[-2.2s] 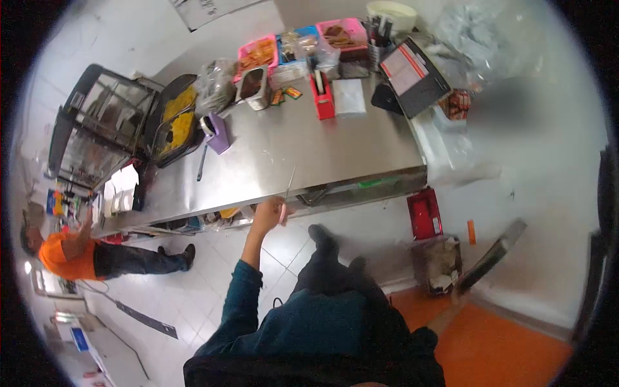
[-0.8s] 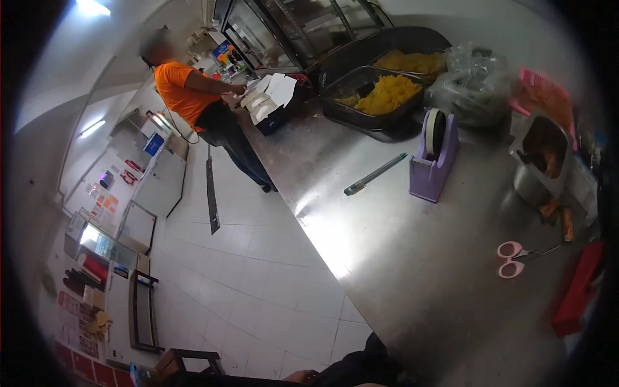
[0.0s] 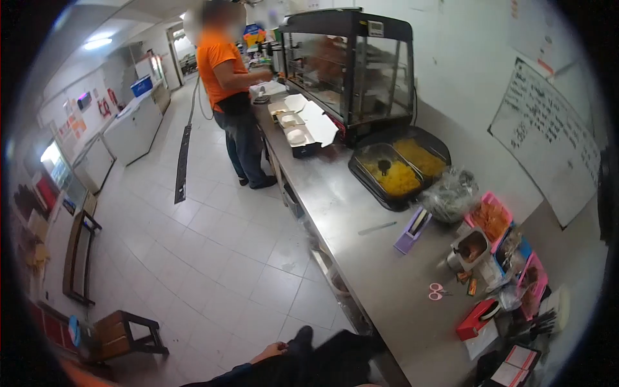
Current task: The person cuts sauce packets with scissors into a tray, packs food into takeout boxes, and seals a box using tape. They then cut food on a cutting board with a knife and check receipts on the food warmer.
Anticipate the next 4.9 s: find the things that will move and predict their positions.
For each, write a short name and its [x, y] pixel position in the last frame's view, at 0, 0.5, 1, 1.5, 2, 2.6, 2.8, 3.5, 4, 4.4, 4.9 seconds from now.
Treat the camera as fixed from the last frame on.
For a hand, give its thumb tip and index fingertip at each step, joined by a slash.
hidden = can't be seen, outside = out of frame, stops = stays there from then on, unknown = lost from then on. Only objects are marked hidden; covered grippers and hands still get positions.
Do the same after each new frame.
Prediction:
paper receipt: hidden hidden hidden [241, 75] [241, 75] [279, 149] [285, 153] [300, 159] [303, 160] stops
left hand: [286, 350]/[287, 346] [242, 310]/[244, 307] [211, 282]/[214, 281] [229, 267]/[230, 268] [226, 247]/[225, 249] [223, 233]/[226, 234] [221, 232]/[223, 233] [286, 148]/[286, 139] [301, 151]/[303, 145] [312, 183]/[316, 182] [368, 206]/[374, 203]
right hand: [357, 344]/[356, 346] [290, 268]/[282, 269] [255, 160]/[234, 164] [253, 228]/[255, 228] [277, 242]/[280, 246] [294, 168]/[293, 164] [300, 170]/[302, 164] [302, 167]/[309, 157] [304, 161]/[318, 149] [350, 196]/[361, 197] [487, 260]/[489, 258]

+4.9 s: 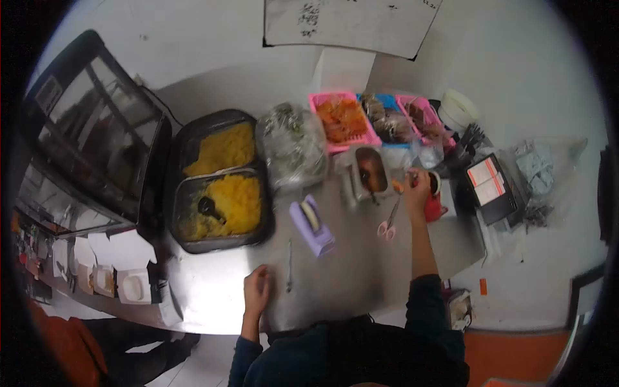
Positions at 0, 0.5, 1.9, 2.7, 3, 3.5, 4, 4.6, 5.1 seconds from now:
green sauce bag: hidden hidden hidden hidden hidden hidden hidden [190, 265] [102, 280]
left hand: [268, 277]/[266, 267] [261, 290]/[258, 285] [355, 273]/[346, 259] [104, 291]/[105, 285] [99, 283]/[98, 281] [142, 324]/[133, 325] [158, 352]/[151, 354] [161, 293]/[153, 279] [110, 275]/[102, 268]
right hand: [410, 176]/[409, 172] [401, 137]/[403, 136] [350, 274]/[322, 260] [202, 310]/[197, 301] [195, 316]/[192, 306] [253, 210]/[257, 206] [299, 155]/[300, 151] [194, 250]/[195, 248] [182, 301]/[184, 293]

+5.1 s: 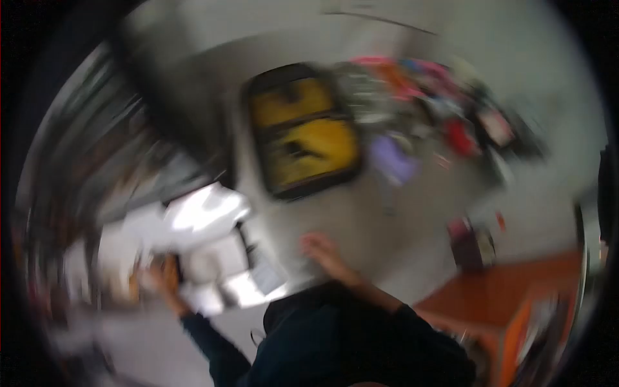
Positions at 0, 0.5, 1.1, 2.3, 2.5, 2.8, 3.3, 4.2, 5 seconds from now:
green sauce bag: [155, 268] [157, 262] [160, 255] stops
dark transparent warmer lid: [302, 130] [302, 130] [309, 124] [257, 119] stops
black scoop: [298, 150] [298, 150] [298, 150] [309, 128] [310, 149] [317, 168] [304, 168] [318, 143] [304, 175]
portion of scrambled egg: hidden hidden hidden hidden hidden hidden hidden [311, 143] [304, 160]
left hand: [166, 258]/[153, 252] [151, 231]/[140, 229] [300, 217]/[275, 204] [323, 174]/[326, 177] [321, 174]/[325, 177] [320, 175]/[322, 177] [319, 176]/[321, 178] [321, 183]/[322, 187] [269, 270]/[270, 257]
right hand: [307, 243]/[304, 236] [346, 209]/[347, 204] [353, 166]/[359, 168] [320, 135]/[307, 122] [323, 156]/[307, 144] [335, 170]/[318, 157] [315, 168]/[301, 156] [325, 141]/[328, 143] [342, 156]/[335, 162]

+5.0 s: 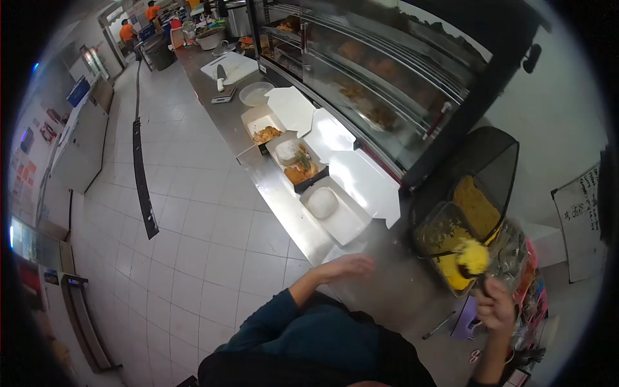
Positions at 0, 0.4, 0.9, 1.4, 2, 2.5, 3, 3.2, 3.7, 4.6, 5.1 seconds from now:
black scoop: [474, 265] [292, 177] [304, 157] [376, 274] [455, 252] stops
portion of scrambled egg: [473, 256] [286, 170] [290, 164] [301, 164] stops
green pen: [439, 325] [439, 325] [439, 325] [439, 325] [443, 324] [361, 273] [332, 263] [319, 258] [325, 261] [323, 262] [320, 252]
left hand: [364, 268]/[372, 262] [270, 222]/[277, 215] [239, 225]/[242, 219] [303, 236]/[311, 231] [378, 309]/[384, 305] [367, 281]/[370, 275] [310, 250]/[320, 248] [325, 248]/[329, 254] [336, 254]/[332, 256] [329, 258]/[325, 259] [317, 244]/[319, 257]
right hand: [489, 280]/[484, 278] [303, 177]/[305, 180] [308, 169]/[302, 149] [392, 274]/[387, 268] [434, 330]/[443, 332] [375, 296]/[375, 289] [350, 273]/[357, 261] [348, 276]/[358, 260] [348, 276]/[358, 260] [349, 275]/[359, 259] [344, 280]/[353, 263]

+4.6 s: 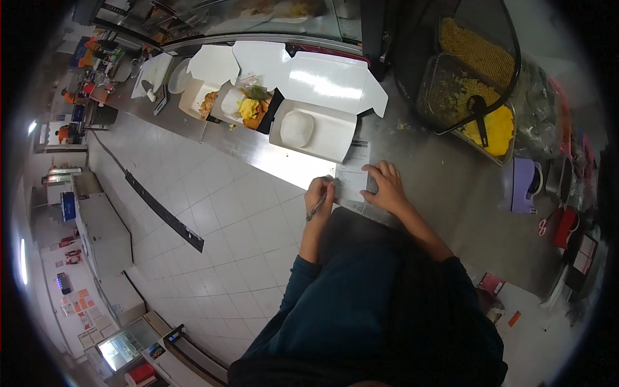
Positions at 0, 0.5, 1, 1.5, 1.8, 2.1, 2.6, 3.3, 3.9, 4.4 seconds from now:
paper receipt: [352, 172] [347, 177] [338, 183] [339, 174] stops
green pen: [319, 200] [305, 195] [278, 193] [377, 168] [371, 155] [365, 142] stops
orange-lidded takeout box with katsu meal: [246, 106] [246, 106] [246, 106] [246, 106] [246, 106] [250, 106] [265, 110] [273, 117] [261, 145] [254, 151]
takeout box with rice only: [312, 132] [312, 132] [312, 132] [312, 132] [312, 132] [319, 131] [324, 133] [345, 134] [336, 132] [322, 120]
left hand: [333, 184]/[330, 187] [309, 179]/[320, 190] [296, 179]/[286, 175] [360, 178]/[365, 168] [266, 144]/[262, 138] [214, 120]/[212, 119] [229, 95]/[230, 96] [232, 100]/[232, 102] [224, 143]/[225, 142] [210, 149]/[214, 153]
right hand: [366, 192]/[367, 169] [363, 199]/[362, 177] [351, 199]/[353, 177] [405, 177]/[419, 165] [363, 150]/[381, 134] [357, 132]/[369, 113] [365, 141]/[374, 130] [389, 143]/[398, 134] [380, 150]/[399, 141] [340, 164]/[369, 142]

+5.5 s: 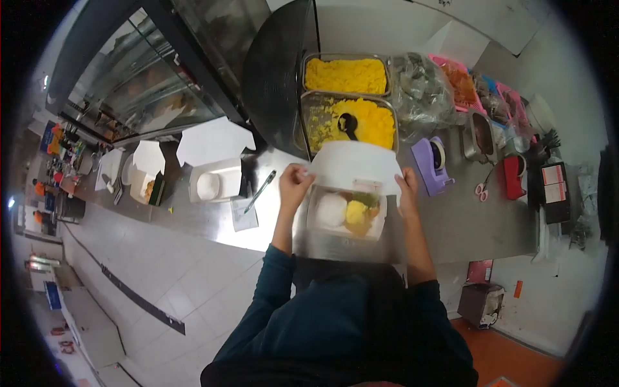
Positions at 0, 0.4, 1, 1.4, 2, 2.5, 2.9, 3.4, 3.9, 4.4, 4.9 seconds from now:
orange-lidded takeout box with katsu meal: [347, 211] [351, 210] [348, 210] [347, 213] [349, 208] [344, 196] [352, 197] [345, 195] [341, 195] [332, 192] [345, 202]
strip of clear tape: hidden hidden hidden hidden hidden hidden [444, 184] [403, 212] [335, 219] hidden hidden
left hand: [311, 174]/[303, 167] [329, 170]/[315, 155] [319, 200]/[315, 187] [321, 212]/[314, 193] [322, 230]/[324, 203] [405, 202]/[405, 188] [449, 188]/[446, 188] [392, 215]/[394, 220] [332, 219]/[333, 227] [171, 209]/[164, 202] [214, 197]/[211, 186]
right hand: [394, 176]/[398, 172] [382, 172]/[387, 154] [380, 208]/[382, 191] [381, 210]/[379, 193] [367, 234]/[368, 205] [353, 227]/[352, 213] [353, 226]/[353, 218] [348, 225]/[347, 217] [345, 223]/[338, 210] [330, 220]/[331, 204] [350, 261]/[357, 249]

